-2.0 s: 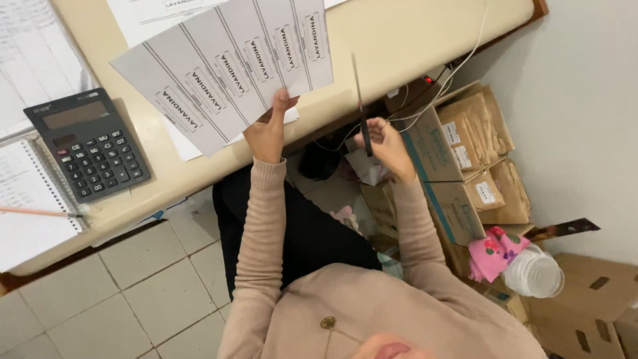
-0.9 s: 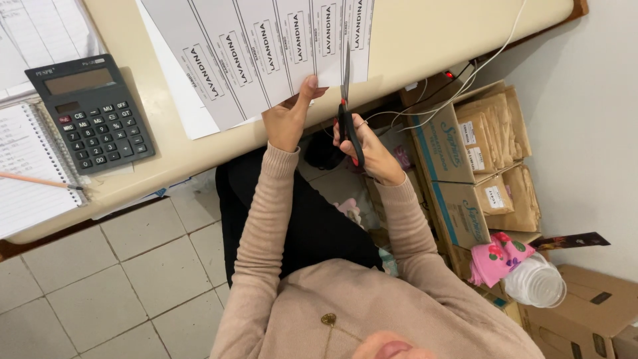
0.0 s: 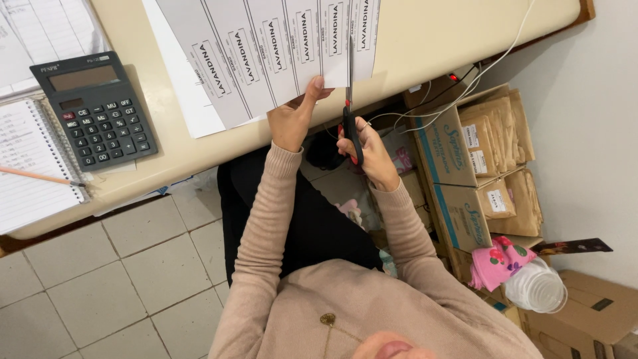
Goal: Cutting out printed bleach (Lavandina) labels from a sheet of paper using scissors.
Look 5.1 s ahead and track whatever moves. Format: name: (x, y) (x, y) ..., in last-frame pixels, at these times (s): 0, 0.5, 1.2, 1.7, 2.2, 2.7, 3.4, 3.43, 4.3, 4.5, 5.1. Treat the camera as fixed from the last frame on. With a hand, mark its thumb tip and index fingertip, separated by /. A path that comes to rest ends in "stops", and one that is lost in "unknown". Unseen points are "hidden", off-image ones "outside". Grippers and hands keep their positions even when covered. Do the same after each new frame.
printed Lavandina label sheet: (274, 48) (291, 50) (304, 51) (306, 51) (304, 50) (303, 51) (309, 49) (309, 49) (305, 48) (300, 45) (334, 60)
black and red scissors: (348, 104) (353, 101) (360, 106) (361, 108) (365, 101) (365, 100) (370, 90) (370, 90) (368, 76) (370, 60) (463, 72)
left hand: (319, 82)/(318, 80) (325, 86)/(322, 82) (334, 92)/(332, 87) (335, 94)/(332, 88) (335, 93)/(332, 86) (334, 92)/(333, 85) (337, 94)/(333, 84) (337, 94)/(333, 84) (335, 89)/(330, 80) (332, 87)/(327, 78) (351, 106)/(344, 90)
right hand: (336, 141)/(342, 131) (341, 133)/(341, 124) (348, 127)/(346, 117) (350, 124)/(346, 117) (349, 116)/(346, 106) (347, 116)/(346, 103) (355, 104)/(349, 96) (355, 104)/(349, 97) (356, 92)/(351, 97) (359, 87)/(355, 93) (411, 88)/(418, 80)

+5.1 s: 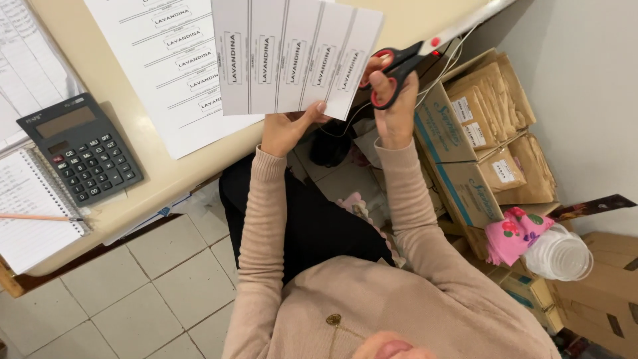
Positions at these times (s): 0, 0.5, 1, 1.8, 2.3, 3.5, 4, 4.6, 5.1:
printed Lavandina label sheet: (294, 60) (293, 75) (292, 75) (294, 76) (294, 76) (248, 74) stops
black and red scissors: (424, 49) (460, 63) (461, 62) (460, 62) (456, 48) (328, 114) stops
left hand: (320, 103)/(312, 88) (318, 112)/(316, 104) (318, 113)/(317, 106) (319, 115)/(317, 107) (318, 113)/(316, 104) (296, 93)/(294, 90) stops
right hand: (372, 76)/(380, 66) (381, 73)/(413, 64) (381, 75)/(415, 64) (382, 71)/(410, 67) (381, 61)/(409, 55) (328, 150)/(322, 143) (329, 150)/(321, 144) (326, 149)/(320, 143) (321, 145)/(321, 143)

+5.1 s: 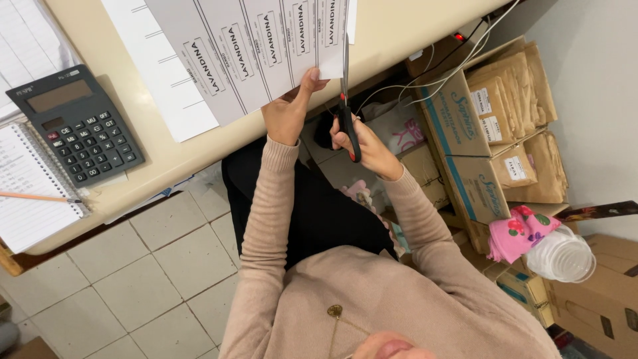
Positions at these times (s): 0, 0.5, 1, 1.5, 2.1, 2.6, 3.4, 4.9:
printed Lavandina label sheet: (261, 50) (261, 50) (264, 49) (275, 46) (287, 48) stops
black and red scissors: (343, 98) (343, 98) (344, 99) (347, 94) (353, 96) (358, 89) (359, 85) (358, 73)
left hand: (314, 74)/(312, 72) (312, 75)/(311, 70) (315, 74)/(314, 72) (320, 79)/(319, 72) (324, 81)/(323, 75) stops
right hand: (336, 134)/(335, 131) (332, 132)/(338, 135) (330, 133)/(340, 141) (335, 118)/(337, 120) (337, 109)/(339, 116) (338, 102)/(344, 114) (341, 99)/(340, 91) (341, 92)/(339, 92)

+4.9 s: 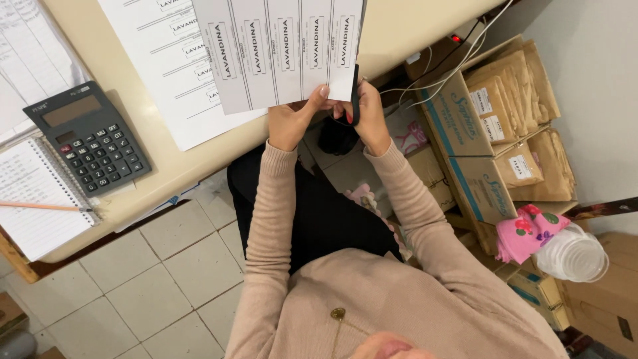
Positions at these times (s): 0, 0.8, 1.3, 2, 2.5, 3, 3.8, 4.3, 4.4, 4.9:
printed Lavandina label sheet: (283, 50) (239, 58) (202, 69) (212, 58) (215, 52) (214, 62) (295, 90) (270, 152) (255, 174) (242, 205)
black and red scissors: (356, 76) (326, 42) (375, 36) outside outside outside (413, 70) (373, 122) (364, 136) (363, 175)
single Lavandina label strip: (347, 20) (347, 20) (347, 20) (370, 3) (374, 4) (383, 16) (405, 44) stops
left hand: (322, 89)/(322, 83) (299, 84)/(295, 75) (276, 81)/(267, 69) (281, 78)/(266, 65) (284, 76)/(273, 65) (281, 80)/(269, 70) (325, 116)/(319, 106) (244, 198)/(239, 165) (201, 222)/(204, 178) (209, 225)/(209, 216)
right hand: (339, 95)/(338, 95) (324, 89)/(322, 90) (361, 69)/(363, 77) outside outside unknown

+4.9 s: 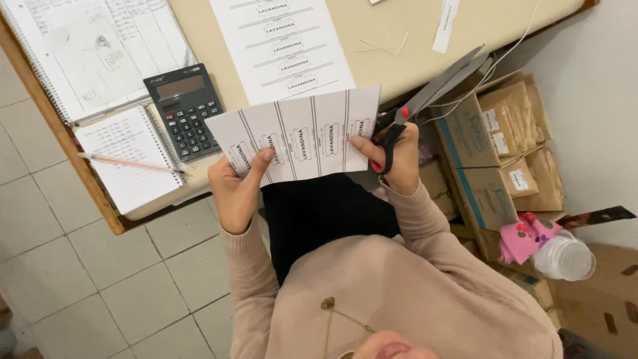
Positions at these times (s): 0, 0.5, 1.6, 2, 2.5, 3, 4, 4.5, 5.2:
printed Lavandina label sheet: (299, 138) (325, 138) (334, 136) (335, 137) (304, 112) (288, 104) (296, 106) stops
black and red scissors: (405, 113) (453, 106) (466, 105) (468, 105) (416, 89) (358, 148) stops
left hand: (270, 152)/(266, 148) (297, 152)/(290, 151) (305, 152)/(297, 150) (306, 152)/(299, 153) (286, 134)/(277, 136) (267, 126)/(261, 129) (276, 126)/(270, 129) stops
right hand: (354, 138)/(359, 135) (393, 126)/(400, 120) (404, 123)/(419, 110) (405, 123)/(418, 111) (393, 128)/(391, 119) (368, 182)/(356, 172) stops

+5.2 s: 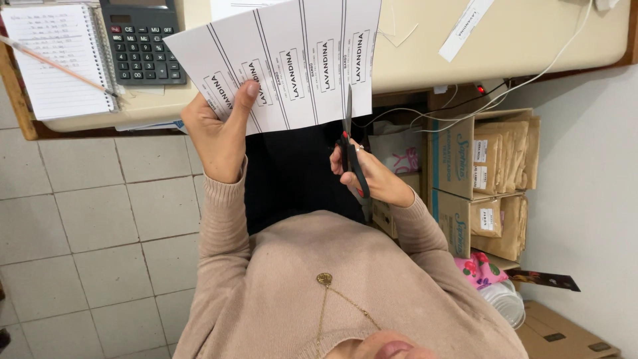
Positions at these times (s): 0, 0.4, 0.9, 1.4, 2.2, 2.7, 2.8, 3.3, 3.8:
printed Lavandina label sheet: (285, 68) (284, 67) (284, 68) (284, 68) (283, 68) (283, 68) (283, 68) (296, 79) (315, 84)
black and red scissors: (346, 137) (345, 136) (346, 137) (346, 137) (347, 136) (348, 137) (347, 136) (349, 142) (362, 148)
left hand: (253, 83)/(248, 85) (253, 85)/(248, 87) (250, 85)/(246, 86) (251, 86)/(246, 87) (249, 86)/(244, 88) (249, 86)/(244, 90) (250, 86)/(245, 91) (258, 91)/(253, 90) (280, 96)/(273, 95)
right hand: (344, 180)/(334, 160) (344, 181)/(334, 161) (345, 182)/(334, 161) (342, 180)/(335, 161) (336, 172)/(341, 168) (334, 170)/(344, 172) (334, 170)/(344, 173) (333, 171)/(338, 168) (340, 164)/(347, 167)

